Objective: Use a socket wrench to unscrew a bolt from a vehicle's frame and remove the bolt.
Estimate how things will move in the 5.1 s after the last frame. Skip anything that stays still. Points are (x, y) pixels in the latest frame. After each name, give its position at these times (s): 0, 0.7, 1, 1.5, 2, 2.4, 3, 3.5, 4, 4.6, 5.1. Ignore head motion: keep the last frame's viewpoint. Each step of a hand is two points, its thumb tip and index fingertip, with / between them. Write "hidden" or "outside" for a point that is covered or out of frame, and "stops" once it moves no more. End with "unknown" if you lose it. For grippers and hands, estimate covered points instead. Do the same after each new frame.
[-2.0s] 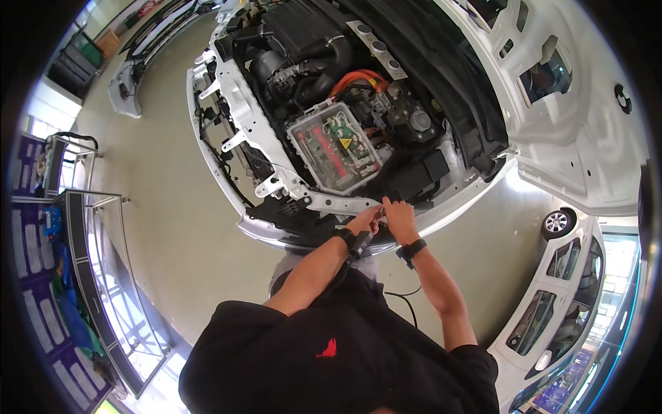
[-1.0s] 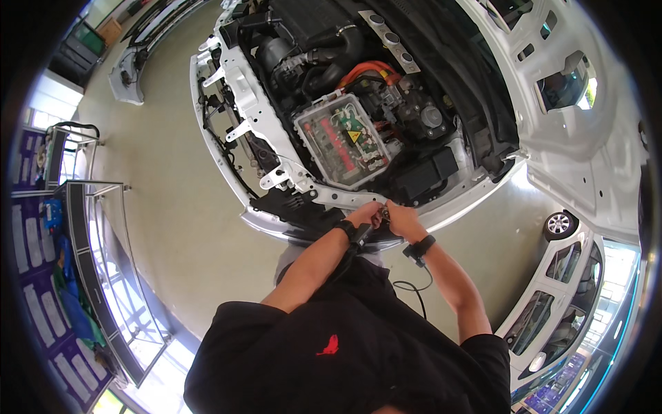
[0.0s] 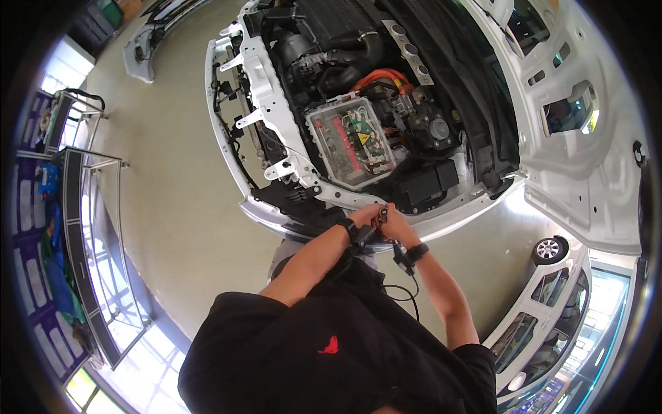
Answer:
socket ratchet wrench with black handle: (384, 217) (392, 213) (394, 215) (391, 216) (390, 214) (389, 213) (395, 214) (398, 236) (396, 237) (400, 224) (401, 223)
left hand: (387, 208)/(384, 215) (389, 202)/(388, 210) (437, 166)/(436, 169) (470, 394)/(472, 372) (426, 178)/(429, 183) (381, 215)/(384, 209) (386, 212)/(388, 207) stops
right hand: (384, 223)/(388, 207) (395, 219)/(398, 204) (396, 217)/(400, 203) (395, 217)/(398, 204) (390, 218)/(398, 204) (395, 212)/(396, 207) (396, 217)/(398, 212) (389, 224)/(390, 220) (392, 223)/(396, 220) (397, 221)/(404, 212) (396, 223)/(402, 214)

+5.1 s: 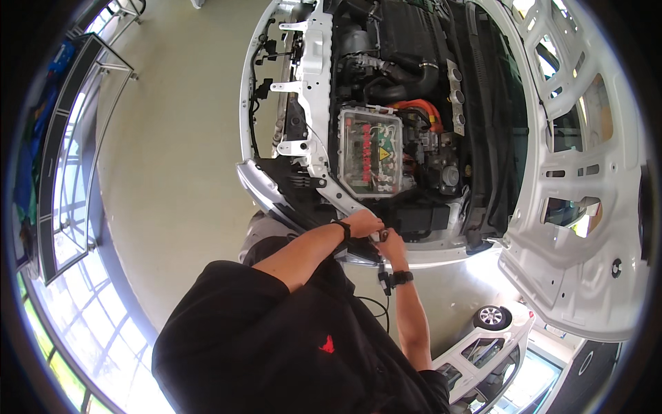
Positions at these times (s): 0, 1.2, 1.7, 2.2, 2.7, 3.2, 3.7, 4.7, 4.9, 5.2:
socket ratchet wrench with black handle: (383, 242) (385, 241) (374, 256) (372, 255) (371, 248) (372, 251) (369, 250) (378, 252) (381, 236) (379, 249)
right hand: (378, 240)/(386, 234) (386, 239)/(396, 222) (374, 237)/(382, 226) (369, 241)/(369, 235) (369, 237)/(371, 231) (367, 239)/(375, 226) (367, 236)/(370, 228) (372, 238)/(382, 224) (382, 234)/(392, 219) (374, 240)/(379, 231)

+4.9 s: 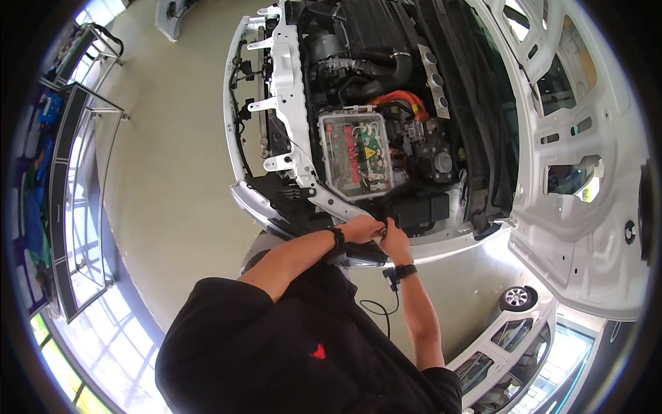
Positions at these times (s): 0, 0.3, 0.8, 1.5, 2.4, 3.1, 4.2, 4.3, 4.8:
socket ratchet wrench with black handle: (383, 236) (382, 249) (375, 253) (373, 232) (384, 245) (389, 239) (387, 239) (388, 240) (384, 236)
right hand: (384, 234)/(392, 217) (376, 241)/(381, 231) (372, 238)/(373, 234) (369, 234)/(374, 229) (379, 262)/(385, 255) (389, 256)/(395, 250) (385, 243)/(386, 247) (383, 243)/(385, 247) (385, 240)/(387, 240)

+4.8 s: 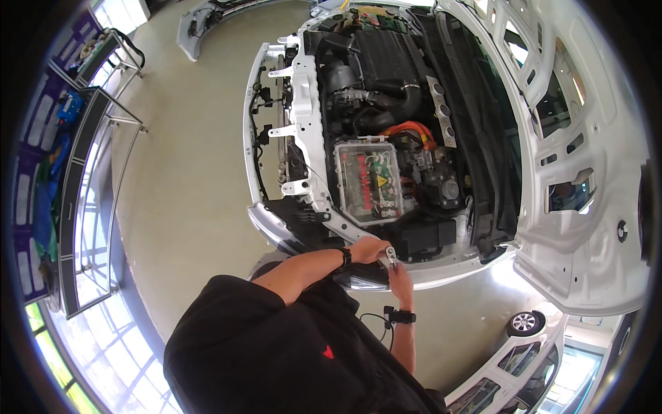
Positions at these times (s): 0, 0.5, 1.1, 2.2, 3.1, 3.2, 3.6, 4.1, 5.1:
socket ratchet wrench with black handle: (393, 262) (379, 266) (378, 277) (401, 289) (391, 290) (391, 292) (384, 297) (373, 279) (343, 220)
small metal bolt: hidden hidden hidden (382, 252) (379, 254) (378, 249) (359, 227) hidden hidden
left hand: (386, 253)/(388, 248) (384, 248)/(385, 242) (384, 251)/(384, 247) (386, 254)/(391, 253) (383, 247)/(382, 251) (378, 239)/(378, 244) (361, 222)/(359, 229) (289, 180)/(292, 182) (237, 272)/(239, 276)
right hand: (394, 266)/(396, 266) (381, 259)/(379, 265) (383, 261)/(374, 267) (413, 285)/(403, 285) (404, 287)/(393, 285) (404, 290)/(393, 288) (395, 294)/(384, 294) (370, 272)/(369, 273) (336, 218)/(340, 213)

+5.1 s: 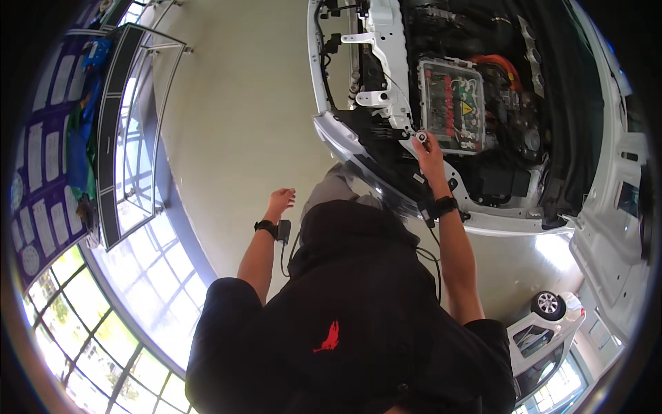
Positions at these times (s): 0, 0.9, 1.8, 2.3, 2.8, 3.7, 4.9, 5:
socket ratchet wrench with black handle: (423, 143) (402, 138) (418, 127) (427, 138) hidden hidden hidden hidden
left hand: (296, 185)/(297, 189) (283, 246)/(287, 244) (274, 208)/(279, 207) (266, 211)/(271, 208) (223, 155)/(227, 159) (131, 41)/(133, 44) (202, 48)/(202, 50) (207, 40)/(210, 42)
right hand: (417, 139)/(421, 134) (400, 126)/(406, 124) (424, 139)/(420, 133) (438, 140)/(429, 142) (331, 82)/(331, 80) (293, 82)/(304, 82) (237, 99)/(246, 99) (234, 103)/(243, 103)

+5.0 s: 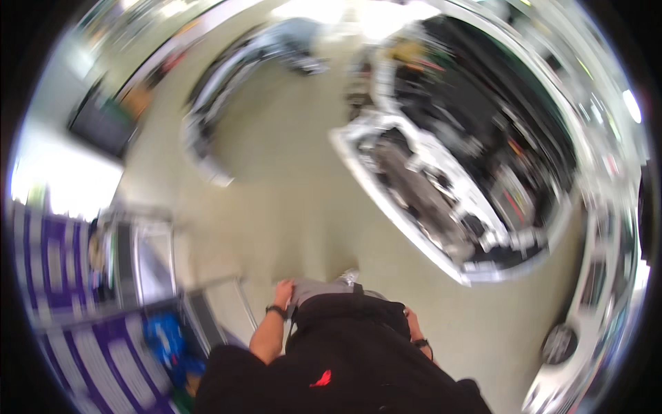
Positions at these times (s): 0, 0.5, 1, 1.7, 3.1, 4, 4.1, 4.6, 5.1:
socket ratchet wrench with black handle: hidden (404, 353) (431, 337) (511, 236) (502, 226) hidden hidden hidden hidden
left hand: (290, 284)/(292, 283) (306, 261)/(305, 263) (414, 230)/(411, 234) (385, 246)/(381, 247) (441, 221)/(437, 221) (489, 217)/(489, 221) (490, 220)/(490, 224) (483, 226)/(484, 227) (493, 224)/(494, 228)
right hand: (398, 308)/(400, 302) (398, 346)/(400, 347) (435, 323)/(437, 325) (510, 230)/(507, 232) (501, 228)/(500, 224) (495, 225)/(495, 218) (496, 226)/(495, 221) (487, 228)/(490, 220) (495, 226)/(495, 223)

